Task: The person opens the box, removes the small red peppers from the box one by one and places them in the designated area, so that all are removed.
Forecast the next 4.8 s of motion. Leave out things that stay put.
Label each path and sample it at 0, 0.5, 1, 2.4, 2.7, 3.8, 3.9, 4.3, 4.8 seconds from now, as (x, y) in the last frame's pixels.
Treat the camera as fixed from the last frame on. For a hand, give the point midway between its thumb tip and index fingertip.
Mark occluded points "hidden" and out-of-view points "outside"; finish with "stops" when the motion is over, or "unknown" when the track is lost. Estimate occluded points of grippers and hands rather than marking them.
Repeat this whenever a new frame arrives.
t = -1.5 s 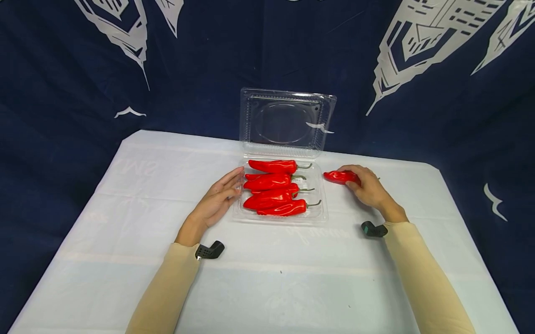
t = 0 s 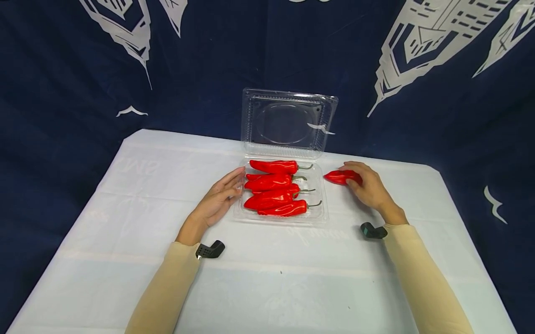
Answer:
red pepper: (343, 177) (354, 178) stops
right hand: (350, 175) (347, 171) (335, 166) (285, 165) (281, 166) (279, 170) (278, 170) (282, 169) (287, 170)

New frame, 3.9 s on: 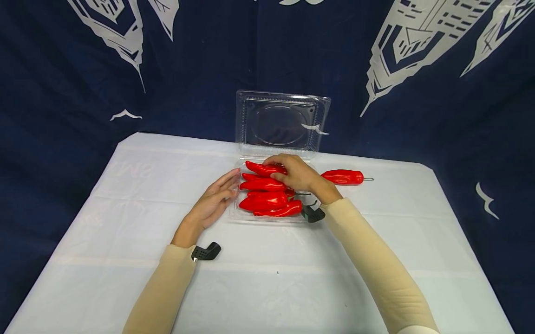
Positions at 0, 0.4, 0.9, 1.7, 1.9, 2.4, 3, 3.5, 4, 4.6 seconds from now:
slender red pepper: (267, 170) (270, 170) (277, 168) (297, 169) (304, 171) (320, 176) (340, 181) (344, 187) stops
right hand: (273, 171) (276, 170) (282, 170) (302, 172) (309, 172) (324, 176) (345, 182) (352, 191) stops

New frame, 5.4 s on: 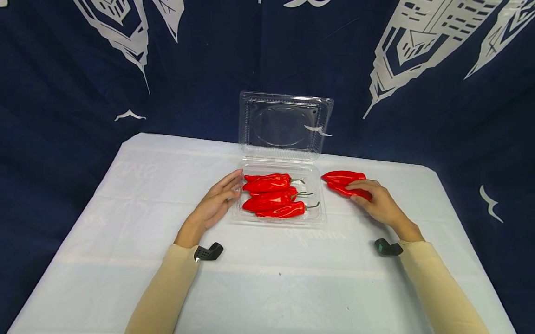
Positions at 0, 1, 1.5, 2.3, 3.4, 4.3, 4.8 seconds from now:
right hand: (355, 194) (350, 191) (349, 191) (342, 185) (302, 182) (277, 176) (271, 177)

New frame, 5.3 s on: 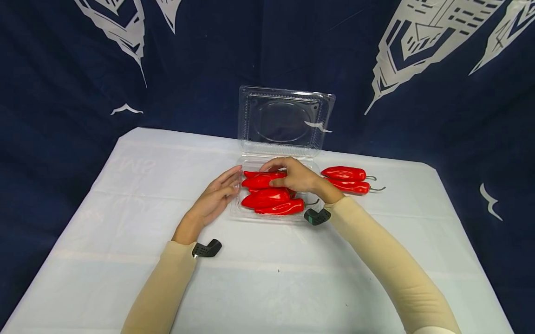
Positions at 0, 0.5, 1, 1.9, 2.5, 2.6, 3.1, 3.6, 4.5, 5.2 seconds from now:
plump red pepper: (265, 182) (265, 182) (269, 182) (277, 180) (285, 180) (288, 180) (298, 179) (316, 179) (347, 189) (348, 203)
right hand: (271, 178) (271, 181) (274, 181) (281, 181) (291, 182) (293, 182) (302, 183) (319, 182) (350, 191) (351, 205)

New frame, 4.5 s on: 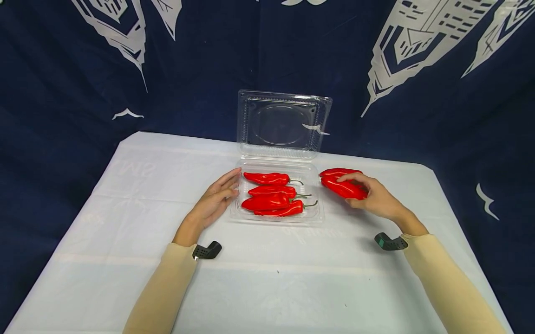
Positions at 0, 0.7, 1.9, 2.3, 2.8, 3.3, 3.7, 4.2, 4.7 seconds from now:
plump red pepper: (344, 189) (348, 203) (347, 202) (347, 201) (352, 202) stops
right hand: (348, 192) (349, 206) (351, 204) (350, 202) (345, 197) (332, 191) (320, 189) (305, 192) (289, 193)

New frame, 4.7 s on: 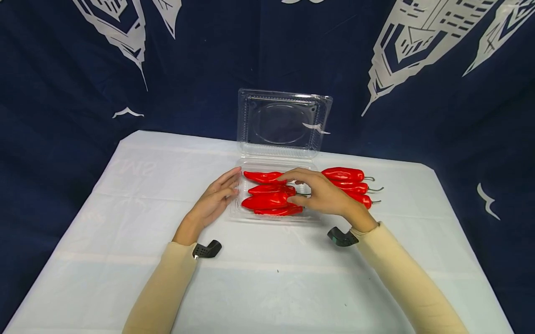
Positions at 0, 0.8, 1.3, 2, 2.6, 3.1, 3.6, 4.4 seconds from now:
large red pepper: (265, 201) (264, 201) (264, 201) (265, 200) (266, 200) (268, 200) (268, 200) (280, 194)
right hand: (289, 192) (272, 201) (270, 204) (271, 202) (273, 203) (275, 203) (276, 203) (287, 197)

